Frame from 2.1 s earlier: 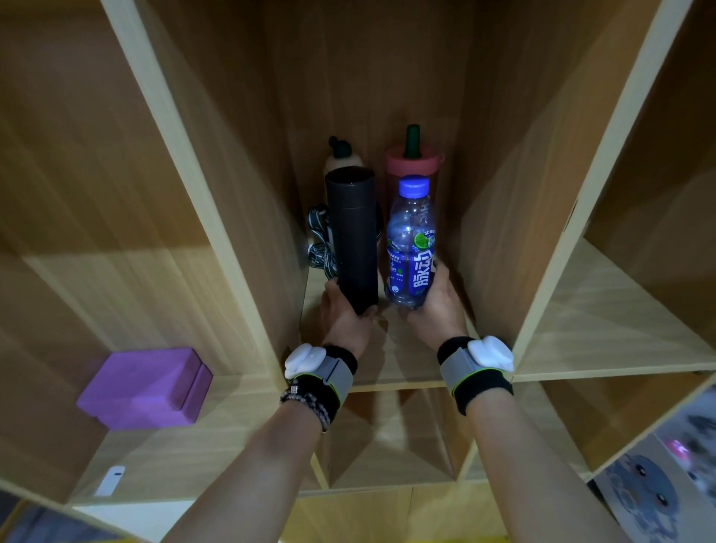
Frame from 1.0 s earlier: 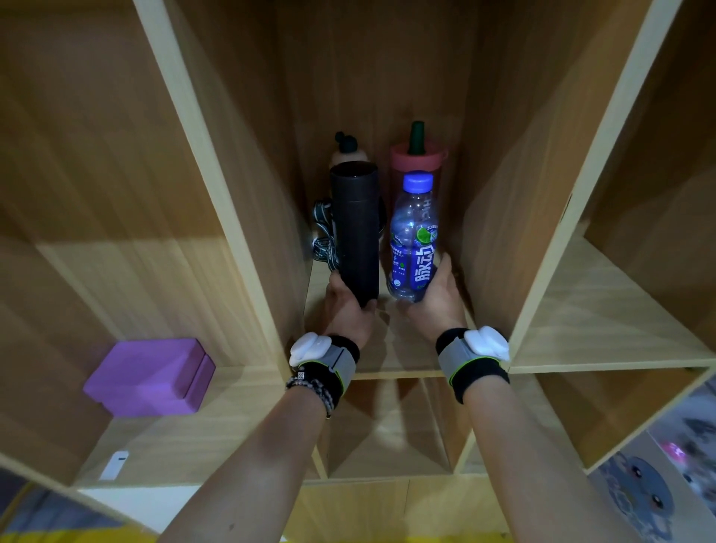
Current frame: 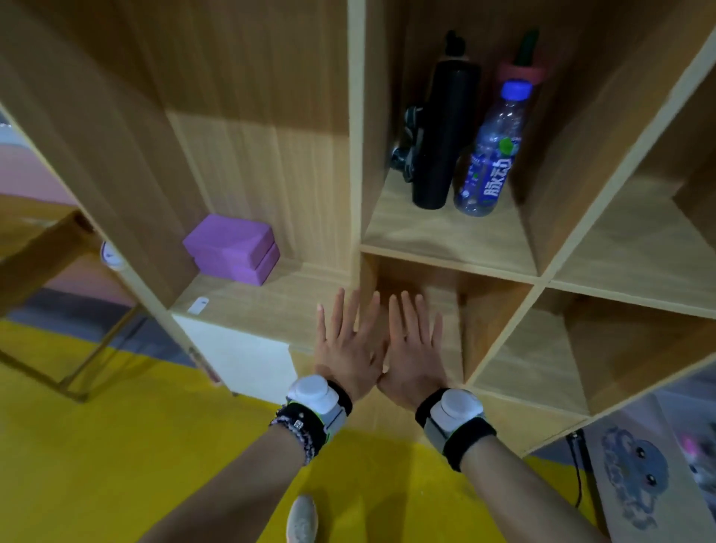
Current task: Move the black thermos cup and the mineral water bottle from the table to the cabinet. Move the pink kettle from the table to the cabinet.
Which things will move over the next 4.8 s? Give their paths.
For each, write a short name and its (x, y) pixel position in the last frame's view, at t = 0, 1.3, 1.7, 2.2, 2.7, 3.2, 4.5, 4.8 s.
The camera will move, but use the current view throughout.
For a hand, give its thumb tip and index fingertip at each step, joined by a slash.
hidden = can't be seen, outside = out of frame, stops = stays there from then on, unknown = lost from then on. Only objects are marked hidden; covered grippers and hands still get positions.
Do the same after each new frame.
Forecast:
left hand: (379, 345)/(374, 300) outside outside outside outside outside outside outside
right hand: (378, 359)/(396, 300) outside outside outside outside outside outside outside

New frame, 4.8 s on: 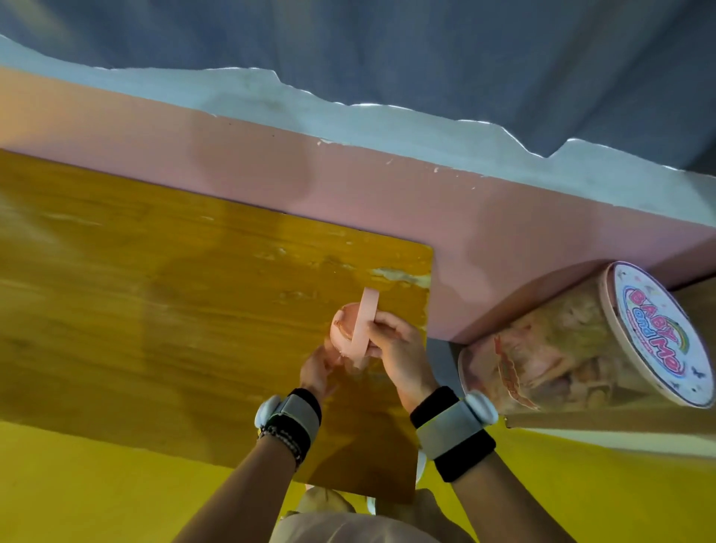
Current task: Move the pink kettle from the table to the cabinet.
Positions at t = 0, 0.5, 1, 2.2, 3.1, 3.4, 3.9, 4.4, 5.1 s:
pink kettle with handle: (354, 335) (377, 339) (465, 376) outside outside outside outside outside outside
left hand: (329, 351)/(335, 352) (345, 338)/(355, 345) (428, 365)/(431, 368) outside outside outside outside outside outside
right hand: (365, 323)/(357, 319) (402, 329)/(392, 324) (516, 384)/(508, 382) outside outside outside outside outside outside

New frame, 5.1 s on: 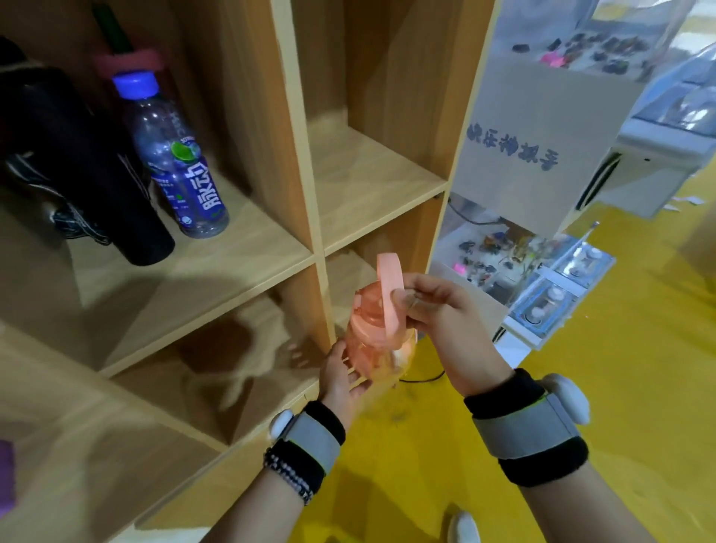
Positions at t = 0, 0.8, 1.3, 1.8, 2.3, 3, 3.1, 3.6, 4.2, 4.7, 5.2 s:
pink kettle with handle: (379, 327) (439, 210) (402, 147) (380, 147) (378, 143) (365, 152) (367, 152) (371, 147) (359, 137) (353, 132) (340, 117)
left hand: (344, 342)/(355, 347) (382, 257)/(389, 252) (362, 190)/(349, 180) (387, 189)/(345, 169) (406, 184)/(334, 165) (402, 182)/(336, 164) (407, 182)/(333, 162) (397, 208)/(328, 170) (392, 188)/(328, 158) (371, 190)/(323, 162) (366, 161)/(309, 131)
right hand: (400, 294)/(380, 296) (492, 128)/(475, 147) (445, 44)/(434, 59) (409, 50)/(394, 74) (402, 51)/(393, 66) (428, 71)/(421, 56) (427, 114)/(422, 91) (382, 194)/(396, 143) (368, 186)/(387, 139) (365, 177)/(380, 130) (353, 166)/(365, 121)

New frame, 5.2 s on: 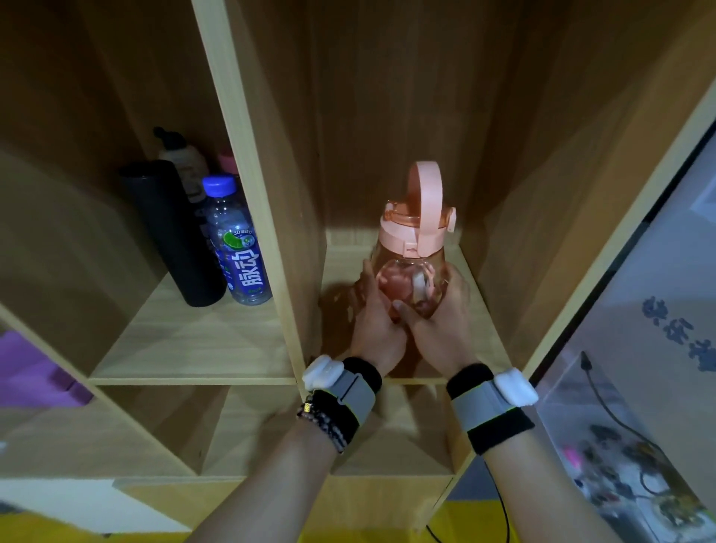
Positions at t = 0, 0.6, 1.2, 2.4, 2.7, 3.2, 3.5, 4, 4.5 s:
pink kettle with handle: (411, 250) (410, 232) (410, 232) (407, 238) stops
left hand: (413, 307)/(365, 254) (402, 298)/(363, 244) (408, 298)/(375, 265) (411, 312)/(373, 258) (402, 342)/(370, 284) (311, 397)/(292, 314) (186, 440)/(151, 345) (148, 368)/(108, 302) (198, 311)/(147, 277)
right hand: (395, 306)/(440, 262) (398, 288)/(441, 247) (404, 283)/(431, 261) (417, 331)/(443, 263) (399, 353)/(428, 279) (320, 421)/(330, 315) (208, 460)/(200, 347) (158, 379)/(169, 291) (206, 313)/(261, 259)

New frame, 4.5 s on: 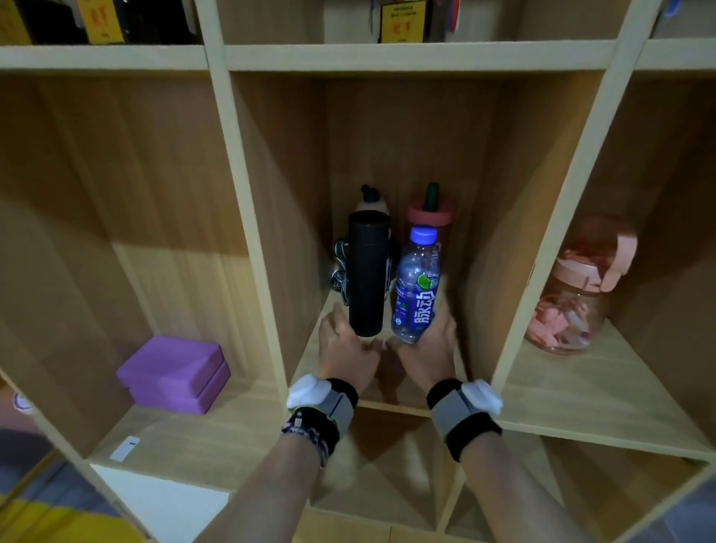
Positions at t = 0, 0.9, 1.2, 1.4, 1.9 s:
left hand: (380, 339)/(335, 304) (380, 331)/(355, 314) (380, 334)/(349, 306) stops
right hand: (388, 343)/(435, 299) (398, 335)/(432, 315) (399, 337)/(436, 310) stops

